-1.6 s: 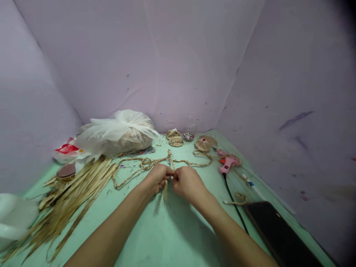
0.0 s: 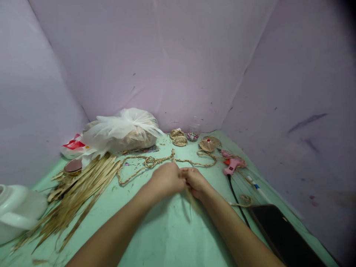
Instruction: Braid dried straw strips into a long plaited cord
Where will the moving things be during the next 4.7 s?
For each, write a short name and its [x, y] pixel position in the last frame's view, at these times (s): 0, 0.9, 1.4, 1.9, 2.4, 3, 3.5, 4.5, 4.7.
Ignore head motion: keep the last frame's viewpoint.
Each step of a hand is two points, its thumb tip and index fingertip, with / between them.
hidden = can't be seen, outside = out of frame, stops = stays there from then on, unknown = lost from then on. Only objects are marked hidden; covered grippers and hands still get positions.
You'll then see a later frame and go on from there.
braided straw cord: [174, 161] [174, 168] [174, 167] [174, 168] [173, 168] [173, 169] [173, 163] [174, 169] [174, 168]
left hand: [180, 180]/[177, 181] [173, 179]/[173, 180] [175, 178]/[171, 176] [172, 178]/[173, 177] [174, 177]/[171, 176] [169, 180]/[169, 180] [174, 178]/[170, 181] [174, 179]/[172, 177] [174, 179]/[171, 176]
right hand: [179, 177]/[178, 175] [178, 176]/[176, 181] [180, 177]/[180, 182] [177, 189]/[173, 189] [179, 171]/[178, 173] [176, 178]/[177, 180] [178, 179]/[177, 178] [181, 180]/[179, 182] [174, 186]/[172, 186]

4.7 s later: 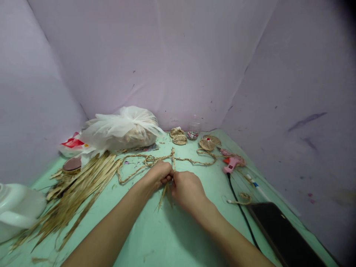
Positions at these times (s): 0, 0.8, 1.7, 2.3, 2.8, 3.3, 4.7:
long dried straw strip: [83, 214] [83, 214] [83, 214] [84, 212] [85, 200] [122, 142] [205, 198]
right hand: [174, 184]/[172, 184] [174, 176]/[177, 179] [196, 154]/[201, 160] [104, 179]/[102, 182] [91, 193]/[89, 194] [124, 138]/[132, 143] [177, 178]/[179, 183]

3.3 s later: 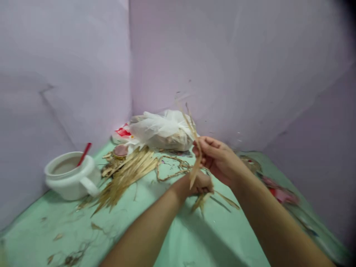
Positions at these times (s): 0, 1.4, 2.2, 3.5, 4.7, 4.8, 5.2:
braided straw cord: [209, 178] [214, 179] [216, 178] [216, 176] [216, 179] stops
long dried straw strip: [197, 145] [251, 226] [249, 229] [259, 263] [250, 249] [243, 253] [219, 246]
right hand: [199, 141]/[198, 147] [218, 193]/[219, 199] [217, 190]/[219, 194] [224, 196]/[223, 193] [222, 198]/[221, 202] [220, 200]/[220, 205] [218, 199]/[217, 200]

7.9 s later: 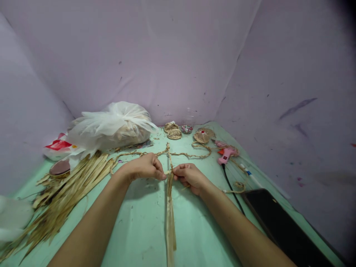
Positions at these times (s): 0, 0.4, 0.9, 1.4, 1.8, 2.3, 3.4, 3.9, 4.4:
long dried straw strip: [170, 219] [171, 215] [171, 216] [171, 216] [171, 216] [171, 217] [167, 212] [172, 215] [171, 213]
left hand: [165, 179]/[161, 180] [166, 181]/[164, 183] [167, 178]/[161, 179] [171, 178]/[165, 183] [169, 173]/[170, 176] [174, 182]/[173, 182] [173, 175]/[171, 178] [173, 178]/[173, 179] [176, 177]/[170, 179]
right hand: [174, 173]/[175, 174] [172, 172]/[174, 174] [172, 172]/[174, 173] [172, 172]/[174, 176] [174, 173]/[175, 175] [176, 175]/[175, 174] [178, 174]/[174, 175] [174, 184]/[175, 185] [180, 168]/[178, 166]

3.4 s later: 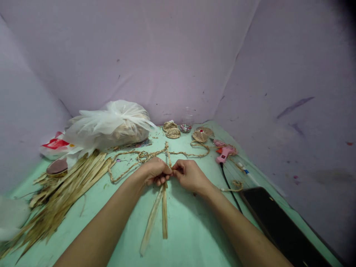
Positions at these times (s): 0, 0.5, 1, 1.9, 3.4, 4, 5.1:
long dried straw strip: [165, 211] [170, 213] [169, 212] [147, 213] [188, 216] [198, 212] [200, 204]
left hand: [171, 174]/[169, 177] [171, 177]/[171, 178] [175, 176]/[168, 178] [169, 182]/[168, 187] [170, 175]/[166, 175] [171, 179]/[167, 177] [171, 180]/[167, 180]
right hand: [176, 173]/[172, 174] [173, 183]/[173, 184] [178, 167]/[176, 165] [173, 176]/[172, 176] [174, 177]/[172, 175] [176, 179]/[175, 180] [169, 176]/[169, 180]

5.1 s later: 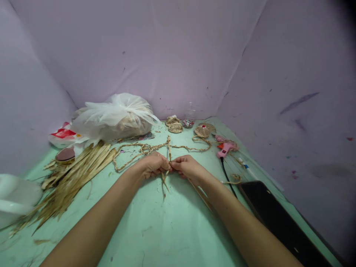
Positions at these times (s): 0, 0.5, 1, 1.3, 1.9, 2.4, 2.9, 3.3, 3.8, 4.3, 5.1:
long dried straw strip: [199, 193] [198, 200] [194, 199] [199, 194] [187, 195] [177, 195] [158, 203] [159, 204] [168, 206] stops
left hand: [173, 170]/[169, 171] [169, 171]/[167, 174] [165, 157]/[165, 160] [173, 168]/[169, 172] [172, 171]/[170, 170] [173, 169]/[165, 167] [170, 171]/[164, 169] [169, 172]/[168, 172] [163, 171]/[163, 173] [98, 147]/[98, 148] [106, 144]/[104, 144]
right hand: [170, 166]/[171, 170] [172, 167]/[172, 169] [170, 165]/[172, 168] [172, 171]/[170, 170] [177, 176]/[176, 176] [186, 162]/[185, 167] [171, 166]/[173, 170] [169, 167]/[174, 174] [171, 168]/[172, 172] [168, 169]/[173, 176] [167, 169]/[174, 176]

